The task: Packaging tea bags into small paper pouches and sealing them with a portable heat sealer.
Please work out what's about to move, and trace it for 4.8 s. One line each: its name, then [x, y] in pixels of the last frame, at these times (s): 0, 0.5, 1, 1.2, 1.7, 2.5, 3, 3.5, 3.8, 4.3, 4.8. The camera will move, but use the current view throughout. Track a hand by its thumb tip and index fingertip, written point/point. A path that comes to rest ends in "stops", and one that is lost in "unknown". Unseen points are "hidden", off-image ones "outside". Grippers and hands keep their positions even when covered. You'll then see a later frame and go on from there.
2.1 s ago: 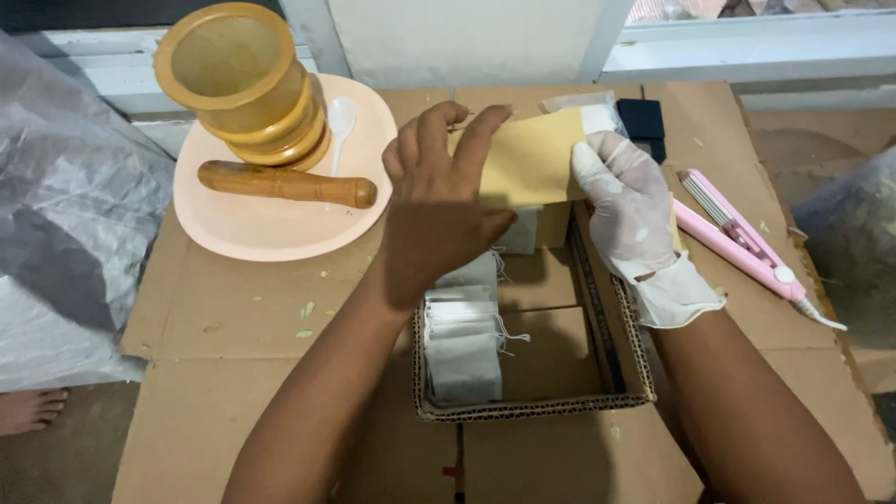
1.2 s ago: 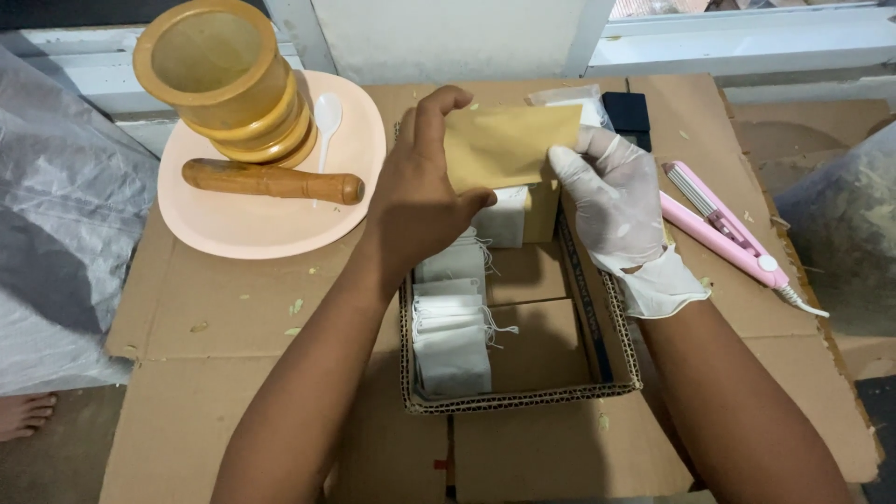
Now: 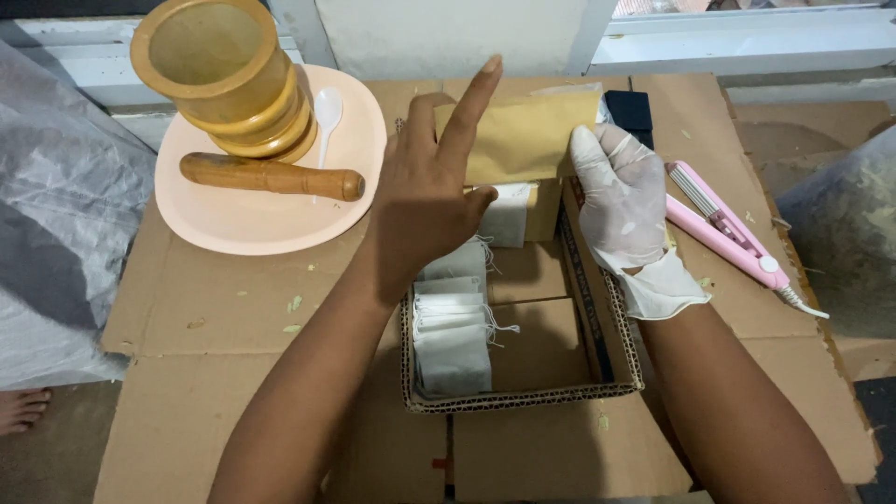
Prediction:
small kraft paper pouch: [521, 137] [521, 140] [506, 151] [512, 153] [493, 145] [481, 135] stops
filled white tea bag: [505, 216] [505, 216] [505, 216] [505, 216] [505, 216] [505, 216] [505, 216] [507, 213] [508, 214] [508, 213] [514, 170]
left hand: [490, 186]/[487, 70] [501, 184]/[479, 81] [532, 180]/[515, 81] [479, 169]/[512, 85] [484, 193]/[488, 88] [476, 182]/[468, 78] [475, 182]/[466, 79] [472, 185]/[466, 82] [472, 186]/[469, 81] [470, 184]/[469, 81] [483, 180]/[474, 76]
right hand: [578, 132]/[566, 165] [574, 137]/[549, 121] [553, 157]/[523, 140] [548, 161]/[543, 188] [568, 163]/[553, 144] [512, 205]/[541, 168] [523, 191]/[535, 163] [521, 189]/[532, 153] [516, 187]/[536, 160] [524, 194]/[536, 155] [535, 152]/[555, 150]

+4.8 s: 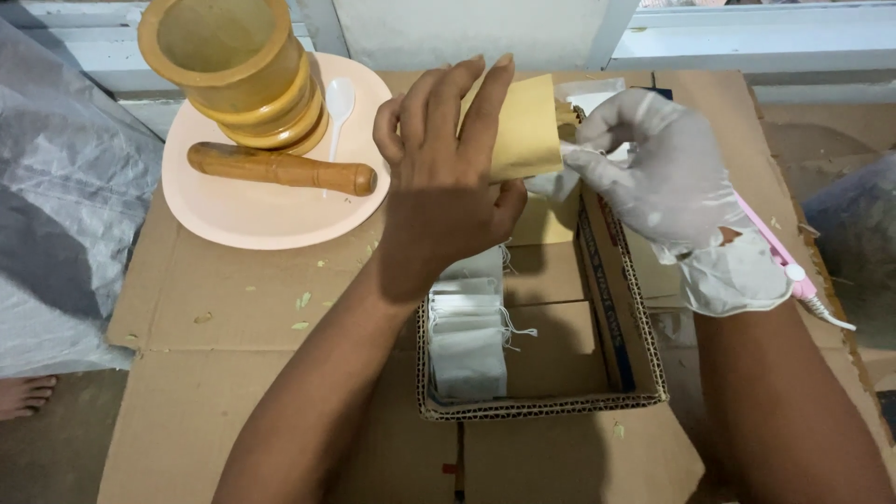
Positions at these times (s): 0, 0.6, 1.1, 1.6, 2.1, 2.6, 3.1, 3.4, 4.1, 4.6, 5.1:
small kraft paper pouch: [510, 132] [512, 140] [511, 147] [514, 148] [520, 156] [535, 145] [541, 147] [534, 143] [527, 148] stops
filled white tea bag: [557, 174] [597, 142] [610, 133] [621, 130] [624, 134] [661, 122] [682, 120] [651, 127] [619, 130] [610, 132] [608, 147]
left hand: [504, 179]/[502, 68] [504, 191]/[502, 71] [510, 198]/[510, 87] [515, 199]/[508, 87] [517, 209]/[524, 92] [567, 198]/[532, 79] [586, 204]/[543, 86] [557, 179]/[533, 73] [556, 206]/[531, 89] [557, 194]/[534, 87] [557, 196]/[536, 90]
right hand: [560, 150]/[580, 148] [625, 134]/[619, 121] [627, 141]/[643, 119] [639, 144]/[658, 116] [634, 148]/[653, 117] [658, 134]/[706, 113] [669, 136]/[720, 119] [642, 143]/[683, 129] [604, 158]/[644, 133] [605, 153]/[620, 137] [593, 173]/[612, 113]

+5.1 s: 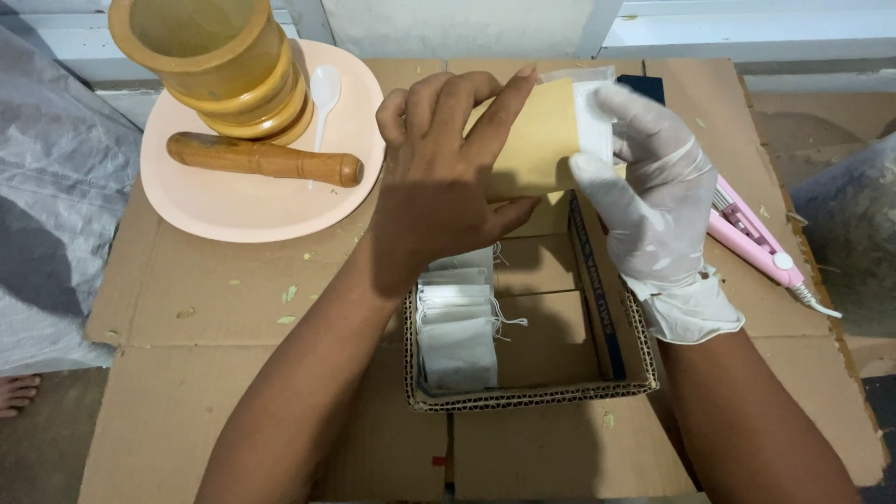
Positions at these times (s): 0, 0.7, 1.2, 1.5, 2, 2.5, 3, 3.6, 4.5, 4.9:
small kraft paper pouch: [515, 140] [519, 145] [542, 142] [545, 147] [549, 152] [537, 137] [535, 140] [538, 148] [516, 125] [519, 136]
filled white tea bag: [592, 123] [597, 128] [625, 129] hidden hidden hidden hidden hidden hidden hidden
left hand: [547, 185]/[523, 74] [560, 188]/[525, 78] [566, 177]/[512, 80] [570, 195]/[516, 86] [565, 198]/[520, 89] [568, 183]/[506, 83] [564, 188]/[503, 87] [561, 189]/[510, 89] [559, 180]/[476, 80] [555, 188]/[487, 96]
right hand: [582, 160]/[601, 98] [576, 172]/[624, 67] [572, 164]/[644, 56] [563, 173]/[638, 55] [574, 165]/[632, 69] [572, 154]/[653, 65] [568, 162]/[646, 65] [561, 177]/[625, 66] [566, 155]/[703, 45] [548, 170]/[655, 56]

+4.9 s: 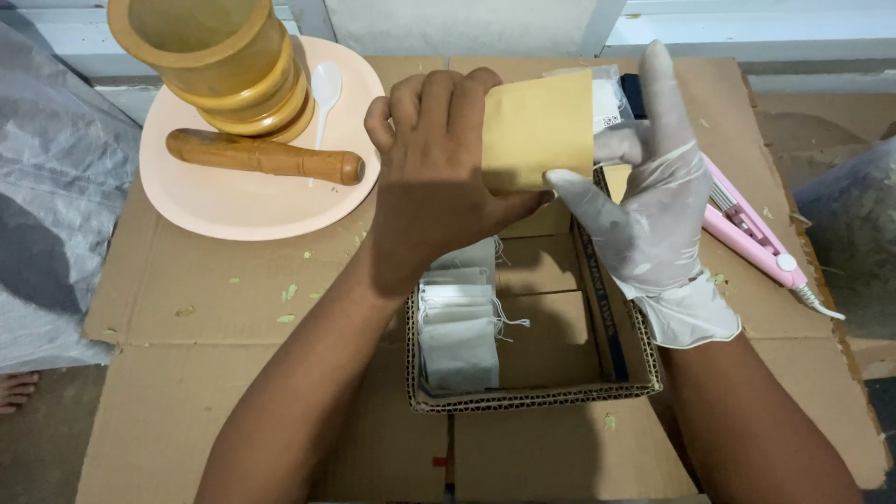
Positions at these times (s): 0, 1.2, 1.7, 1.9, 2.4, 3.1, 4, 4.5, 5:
small kraft paper pouch: [524, 134] [538, 203] [533, 212] [532, 211] [530, 210] [524, 199] [516, 197] stops
left hand: [560, 188]/[492, 93] [522, 177]/[522, 188] [532, 199]/[547, 173] [538, 239]/[541, 195] [538, 209]/[513, 185] [509, 195]/[503, 170] [493, 172]/[487, 127] [543, 195]/[528, 115] [551, 209]/[534, 128]
right hand: [553, 170]/[663, 54] [592, 175]/[633, 71] [562, 183]/[573, 108] [560, 187]/[571, 110] [564, 182]/[576, 117] [566, 169]/[570, 143] [569, 167]/[572, 138] [534, 208]/[544, 155] [537, 205]/[545, 156]

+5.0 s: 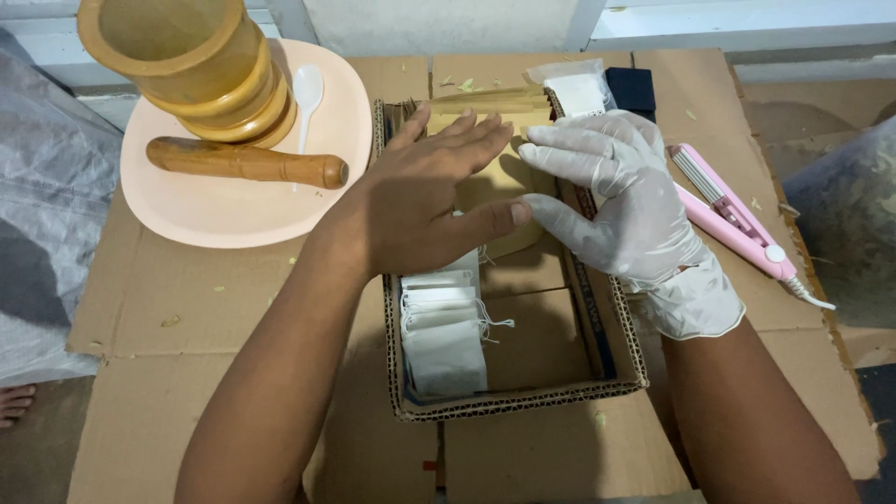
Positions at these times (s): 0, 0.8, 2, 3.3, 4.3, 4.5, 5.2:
pink portable heat sealer: [729, 216] [751, 195] [671, 135] [576, 157] [560, 159] [558, 163] [562, 167]
left hand: [527, 207]/[513, 125] [673, 164]/[684, 125] [498, 170]/[483, 123] [492, 162]/[476, 128] [487, 196]/[491, 134] [494, 196]/[493, 144] [481, 190]/[484, 130]
right hand: [519, 202]/[524, 153] [735, 166]/[788, 187] [637, 164]/[662, 116] [572, 194]/[578, 125] [542, 174]/[559, 140] [545, 179]/[562, 137] [542, 189]/[564, 135]

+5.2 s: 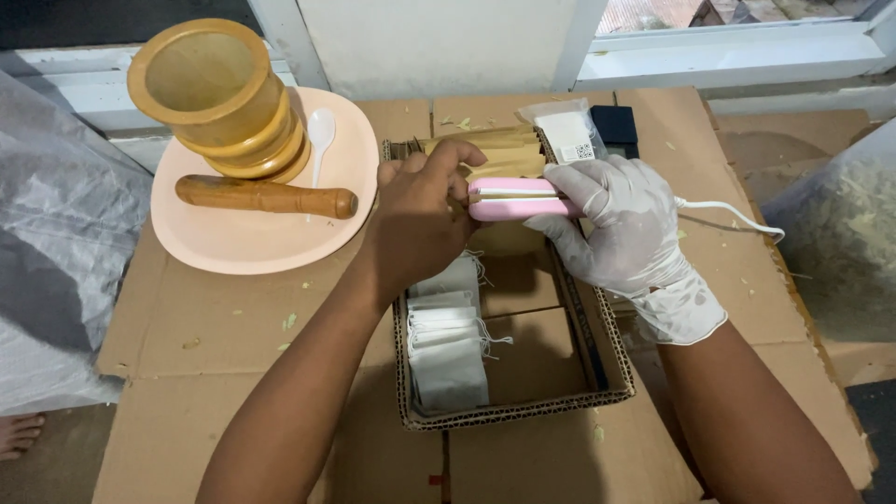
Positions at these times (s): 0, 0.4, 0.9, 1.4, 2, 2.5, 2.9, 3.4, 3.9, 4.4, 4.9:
pink portable heat sealer: [543, 199] [540, 198] [543, 201] [544, 201] [541, 199] [541, 200] [539, 196] [516, 180] stops
left hand: [475, 219]/[476, 167] [480, 217]/[478, 169] [480, 217]/[481, 174] [485, 220]/[485, 190] [494, 228]/[490, 173] [486, 225]/[487, 174] [487, 222]/[487, 176] [483, 206]/[465, 168] [482, 206]/[462, 183] [481, 209]/[467, 178] [483, 207]/[473, 179]
right hand: [529, 218]/[546, 171] [529, 215]/[543, 172] [535, 214]/[546, 185] [547, 208]/[558, 196] [532, 216]/[553, 183] [528, 218]/[548, 180] [526, 215]/[538, 168] [509, 193]/[509, 164] [511, 193]/[516, 174] [505, 192]/[513, 177] [508, 183]/[516, 177]

